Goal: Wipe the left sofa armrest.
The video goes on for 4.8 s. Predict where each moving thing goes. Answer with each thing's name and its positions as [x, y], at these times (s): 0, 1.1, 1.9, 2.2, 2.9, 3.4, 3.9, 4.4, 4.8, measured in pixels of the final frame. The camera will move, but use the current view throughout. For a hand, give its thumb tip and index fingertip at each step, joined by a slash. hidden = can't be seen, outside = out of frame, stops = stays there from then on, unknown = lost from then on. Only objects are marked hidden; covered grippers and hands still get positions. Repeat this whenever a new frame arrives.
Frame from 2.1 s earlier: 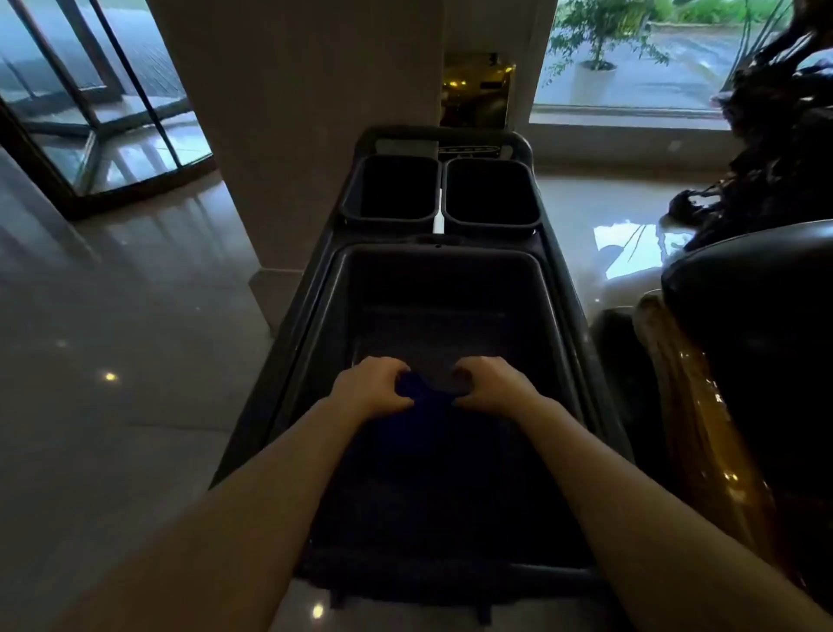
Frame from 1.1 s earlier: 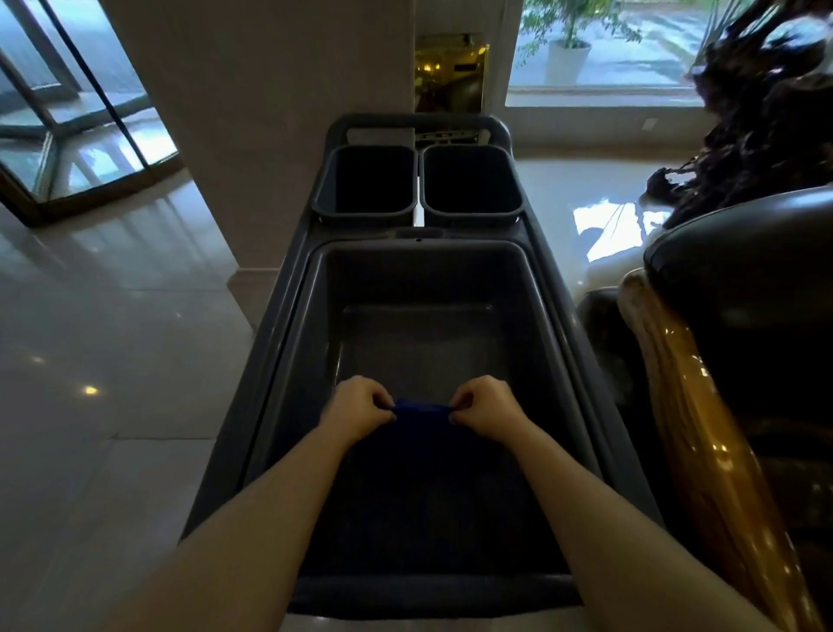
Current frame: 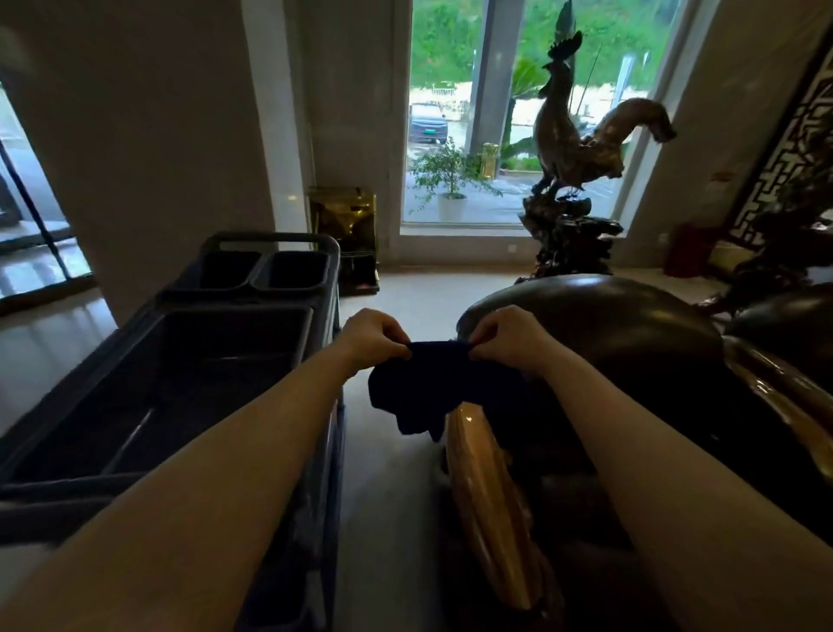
dark blue rag: [440, 382] [484, 425] [474, 412] [462, 378] [463, 386] [474, 422] [480, 442] [501, 424] [584, 365]
left hand: [412, 358]/[414, 352] [466, 416]/[469, 412] [469, 408]/[455, 394] [457, 374]/[447, 362] [458, 380]/[454, 367] [469, 425]/[464, 404] [469, 442]/[470, 425] [487, 405]/[488, 403] [566, 342]/[573, 340]
right hand: [476, 359]/[472, 351] [497, 414]/[495, 409] [475, 407]/[490, 396] [461, 374]/[475, 362] [464, 381]/[470, 370] [476, 425]/[482, 407] [489, 439]/[486, 424] [515, 405]/[512, 403] [601, 350]/[599, 348]

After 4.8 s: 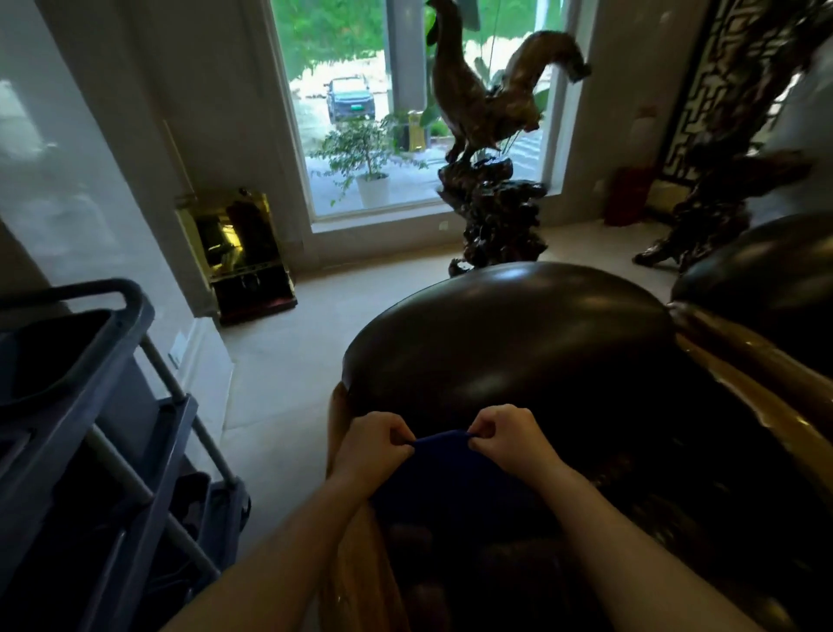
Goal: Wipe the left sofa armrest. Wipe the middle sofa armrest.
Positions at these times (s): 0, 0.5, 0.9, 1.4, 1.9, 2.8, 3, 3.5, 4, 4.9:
dark blue rag: [449, 482] [823, 509] outside outside outside outside outside outside [807, 452] [723, 383]
left hand: [417, 445]/[425, 443] [762, 439]/[766, 425] outside outside outside outside outside [799, 421]/[791, 413] [799, 450]/[770, 431] [705, 366]/[689, 350]
right hand: [478, 441]/[475, 438] outside outside outside outside outside outside [824, 419]/[819, 417] [805, 445]/[786, 428] [706, 366]/[705, 347]

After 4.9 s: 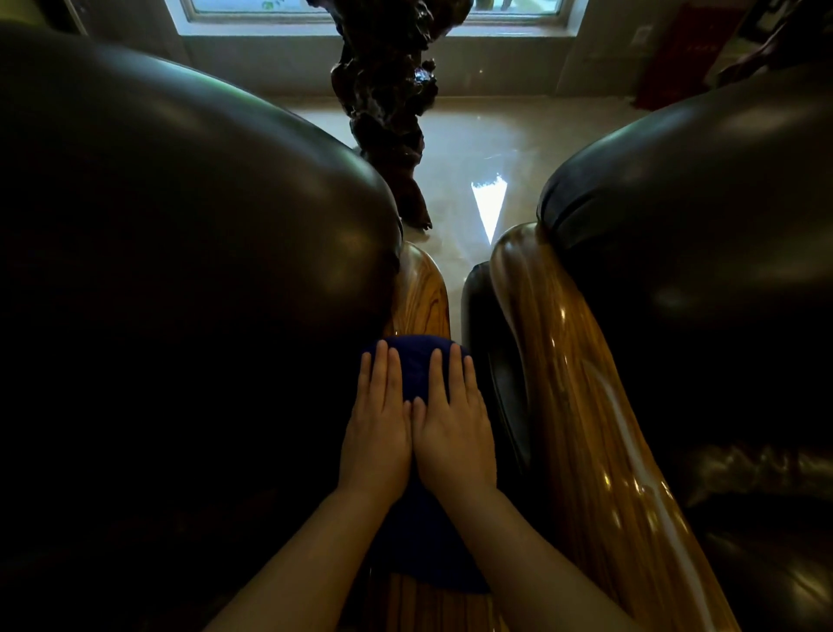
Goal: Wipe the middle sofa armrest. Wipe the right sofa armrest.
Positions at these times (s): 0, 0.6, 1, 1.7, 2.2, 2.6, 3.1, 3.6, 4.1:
dark blue rag: [419, 450] [423, 414] [423, 551] outside outside hidden hidden hidden hidden
left hand: [411, 394]/[381, 347] [398, 370]/[381, 324] [401, 527]/[390, 469] outside outside unknown
right hand: [416, 394]/[444, 346] [413, 364]/[423, 323] [416, 517]/[422, 458] outside/[442, 608] outside unknown

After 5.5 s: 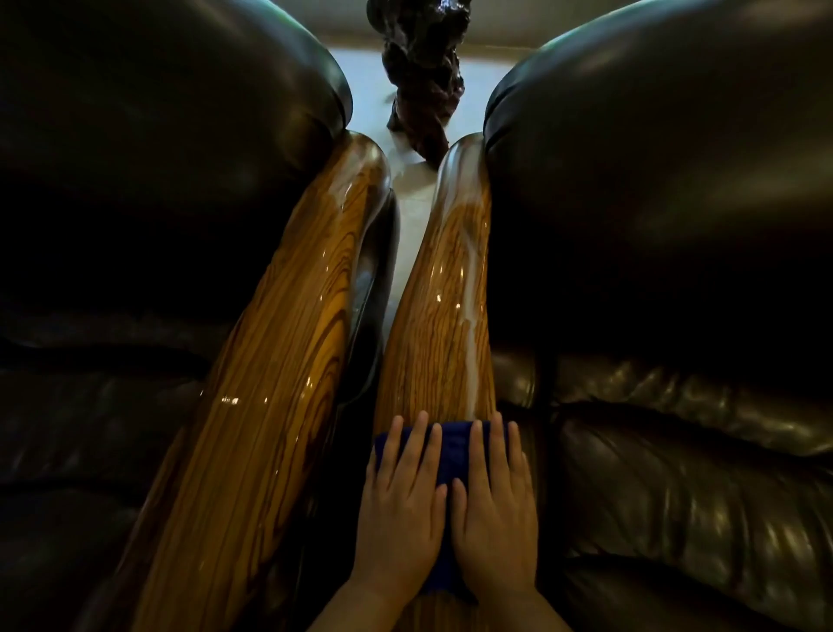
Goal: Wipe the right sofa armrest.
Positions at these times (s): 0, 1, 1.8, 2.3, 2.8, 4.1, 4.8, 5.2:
dark blue rag: [448, 489] [464, 242] [454, 284] [464, 315] [470, 340] hidden hidden hidden
left hand: [442, 480]/[430, 423] [460, 209]/[460, 181] [455, 261]/[454, 225] [460, 285]/[461, 277] [443, 287]/[454, 280] unknown
right hand: [457, 476]/[482, 421] [469, 211]/[492, 186] [462, 263]/[474, 227] [484, 291]/[481, 272] [498, 293]/[488, 286] unknown

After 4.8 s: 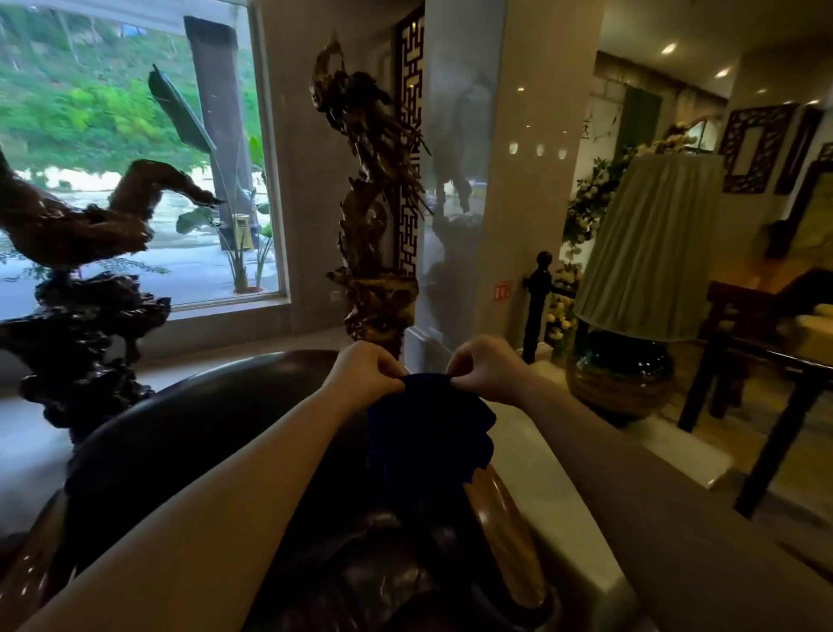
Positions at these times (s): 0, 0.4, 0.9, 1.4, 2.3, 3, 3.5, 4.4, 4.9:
dark blue rag: [427, 434] [462, 393] [486, 389] [512, 411] [464, 452] [454, 445] [437, 425] [440, 427] [457, 439]
left hand: [405, 386]/[409, 379] [443, 359]/[447, 355] [465, 366]/[468, 362] [492, 401]/[493, 395] [461, 458]/[458, 453] [451, 445]/[433, 438] [435, 423]/[416, 421] [439, 430]/[429, 424] [450, 440]/[444, 429]
right hand: [452, 380]/[449, 381] [481, 358]/[479, 359] [496, 361]/[492, 361] [513, 392]/[509, 392] [468, 453]/[467, 449] [454, 444]/[458, 432] [435, 422]/[442, 409] [441, 425]/[439, 415] [462, 435]/[455, 426]

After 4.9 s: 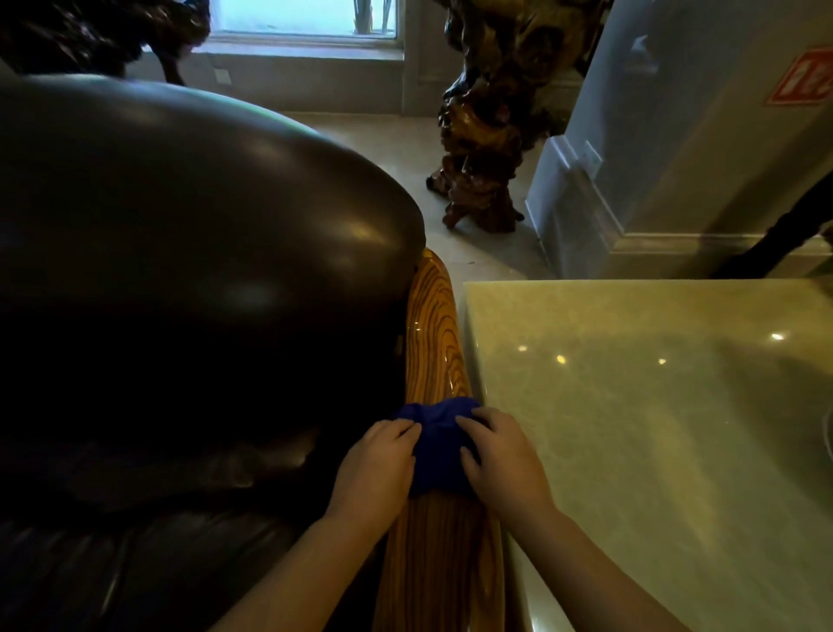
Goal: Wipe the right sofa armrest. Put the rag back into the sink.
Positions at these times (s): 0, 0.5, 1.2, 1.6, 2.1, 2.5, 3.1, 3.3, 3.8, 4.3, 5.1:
dark blue rag: [439, 446] [439, 481] [532, 163] hidden hidden hidden hidden hidden hidden hidden hidden
left hand: [414, 445]/[419, 404] [414, 463]/[421, 449] outside unknown
right hand: [461, 439]/[459, 402] [464, 460]/[458, 457] outside/[683, 15] unknown

